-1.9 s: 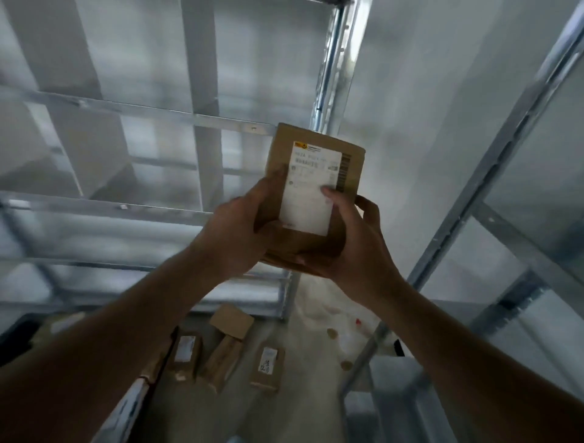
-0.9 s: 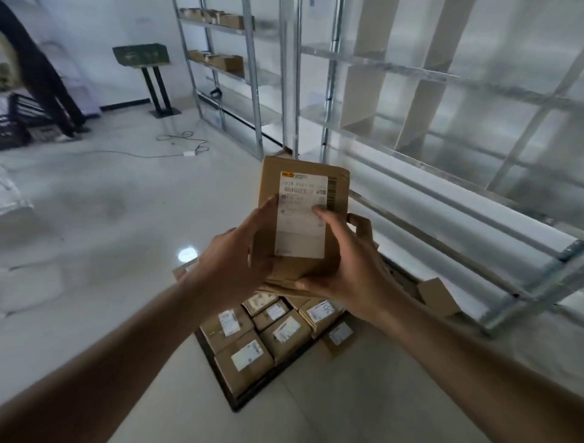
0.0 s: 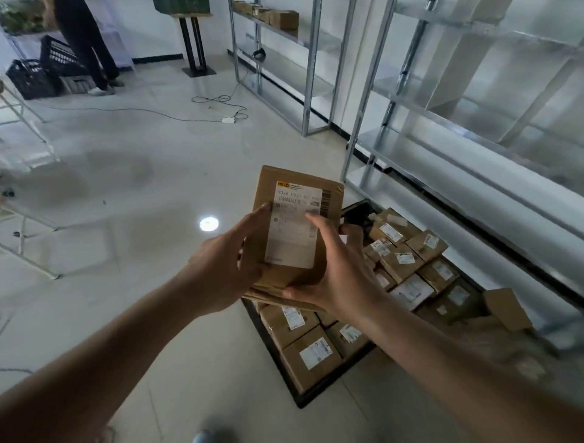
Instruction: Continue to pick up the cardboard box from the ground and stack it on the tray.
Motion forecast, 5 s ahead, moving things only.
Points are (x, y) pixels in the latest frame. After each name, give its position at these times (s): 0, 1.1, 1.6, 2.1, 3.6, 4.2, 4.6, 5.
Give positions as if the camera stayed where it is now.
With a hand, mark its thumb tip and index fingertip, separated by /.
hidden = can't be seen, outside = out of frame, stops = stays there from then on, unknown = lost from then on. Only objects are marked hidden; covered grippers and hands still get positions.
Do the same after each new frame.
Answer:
cardboard box with yellow-logo label: (294, 233) (233, 131) (240, 102) (281, 108) (354, 214) (354, 229) stops
left hand: (259, 268)/(269, 203) (210, 131)/(222, 105) (220, 97)/(237, 78) (265, 101)/(283, 82) (354, 202)/(364, 205) (353, 215)/(364, 219) stops
right hand: (282, 292)/(307, 210) (210, 140)/(238, 113) (212, 99)/(243, 85) (261, 102)/(287, 94) (352, 202)/(360, 211) (351, 221)/(356, 231) (352, 222)/(360, 231) (347, 218)/(359, 225)

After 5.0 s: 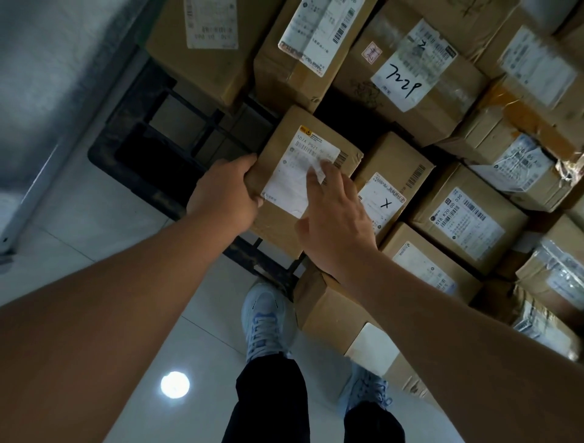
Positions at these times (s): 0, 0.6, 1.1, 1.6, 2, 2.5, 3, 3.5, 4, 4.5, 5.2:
left hand: (261, 196)/(254, 147) (281, 203)/(263, 150) unknown
right hand: (298, 217)/(313, 165) (327, 242)/(332, 177) unknown

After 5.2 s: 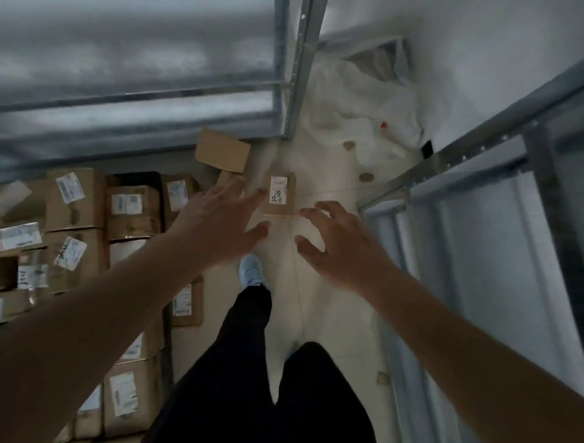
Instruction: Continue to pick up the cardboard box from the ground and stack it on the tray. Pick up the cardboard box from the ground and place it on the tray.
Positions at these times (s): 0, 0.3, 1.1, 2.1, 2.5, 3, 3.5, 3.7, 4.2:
cardboard box with handwritten label: (279, 194) (279, 194) (280, 191) (261, 161) (223, 91) outside hidden hidden hidden
left hand: (270, 224)/(266, 186) (277, 190)/(276, 166) (277, 206)/(273, 185) (253, 177)/(245, 148) (209, 119)/(192, 61) outside unknown
right hand: (297, 237)/(299, 208) (291, 191)/(292, 178) (283, 206)/(283, 188) (259, 180)/(270, 153) (222, 128)/(235, 72) outside unknown

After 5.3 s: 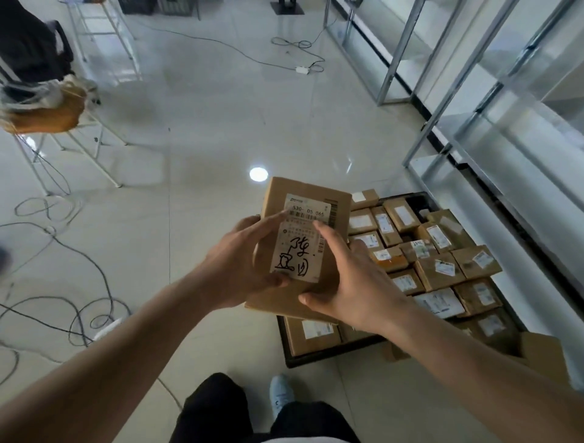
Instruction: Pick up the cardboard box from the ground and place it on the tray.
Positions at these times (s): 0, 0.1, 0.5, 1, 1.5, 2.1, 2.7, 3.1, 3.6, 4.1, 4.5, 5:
cardboard box with handwritten label: (301, 247) (290, 225) (247, 135) (274, 84) (319, 52) (365, 60) (429, 125) (429, 175) (421, 204) (416, 211) (415, 212) (424, 203)
left hand: (284, 281)/(286, 208) (271, 249)/(272, 183) (214, 131)/(226, 85) (249, 67)/(266, 35) (298, 31)/(319, 5) (348, 31)/(375, 17) (424, 105)/(449, 93) (425, 161)/(445, 153) (420, 190)/(435, 186) (411, 195)/(428, 195) (410, 196)/(428, 196) (424, 186)/(434, 189)
right hand: (301, 300)/(319, 217) (285, 266)/(302, 189) (220, 136)/(247, 91) (249, 61)/(281, 42) (297, 28)/(329, 17) (345, 25)/(375, 24) (431, 102)/(451, 105) (433, 160)/(448, 164) (425, 190)/(438, 195) (420, 198)/(430, 203) (416, 199)/(429, 204) (425, 186)/(435, 192)

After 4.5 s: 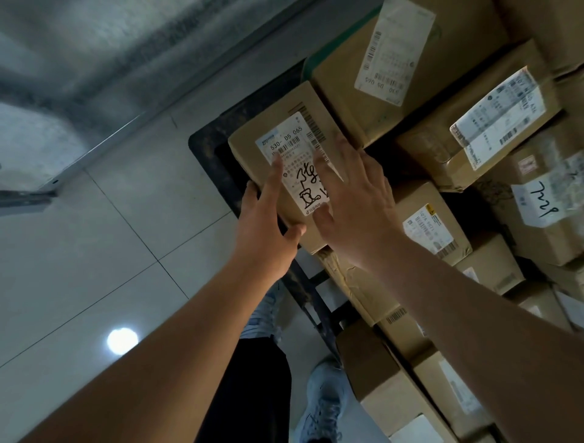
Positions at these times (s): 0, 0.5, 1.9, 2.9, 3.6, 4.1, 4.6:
cardboard box with handwritten label: (292, 166) (292, 157) (301, 177) stops
left hand: (304, 229)/(275, 155) (293, 209)/(283, 150) unknown

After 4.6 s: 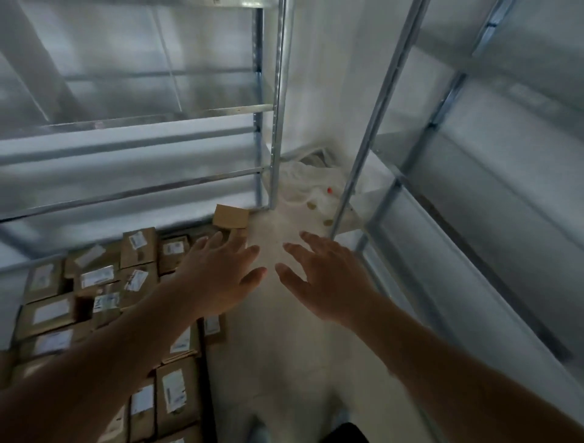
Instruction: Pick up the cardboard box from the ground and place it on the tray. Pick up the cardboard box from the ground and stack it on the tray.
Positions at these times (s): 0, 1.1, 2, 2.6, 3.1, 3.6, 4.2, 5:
long cardboard box with purple-printed tape: (237, 237) (237, 237) (234, 237) (236, 240) (225, 215) (200, 147) (185, 66) (185, 134)
left hand: (267, 270)/(261, 246) (233, 180)/(227, 172) (240, 246)/(230, 236) (246, 248)/(231, 239) (228, 217)/(214, 216) (210, 153)/(188, 152) (201, 87)/(154, 48) (201, 170)/(137, 121)
right hand: (277, 264)/(285, 243) (243, 169)/(246, 173) (244, 240)/(242, 236) (247, 237)/(244, 232) (234, 211)/(237, 211) (203, 143)/(205, 132) (193, 70)/(181, 36) (208, 134)/(151, 97)

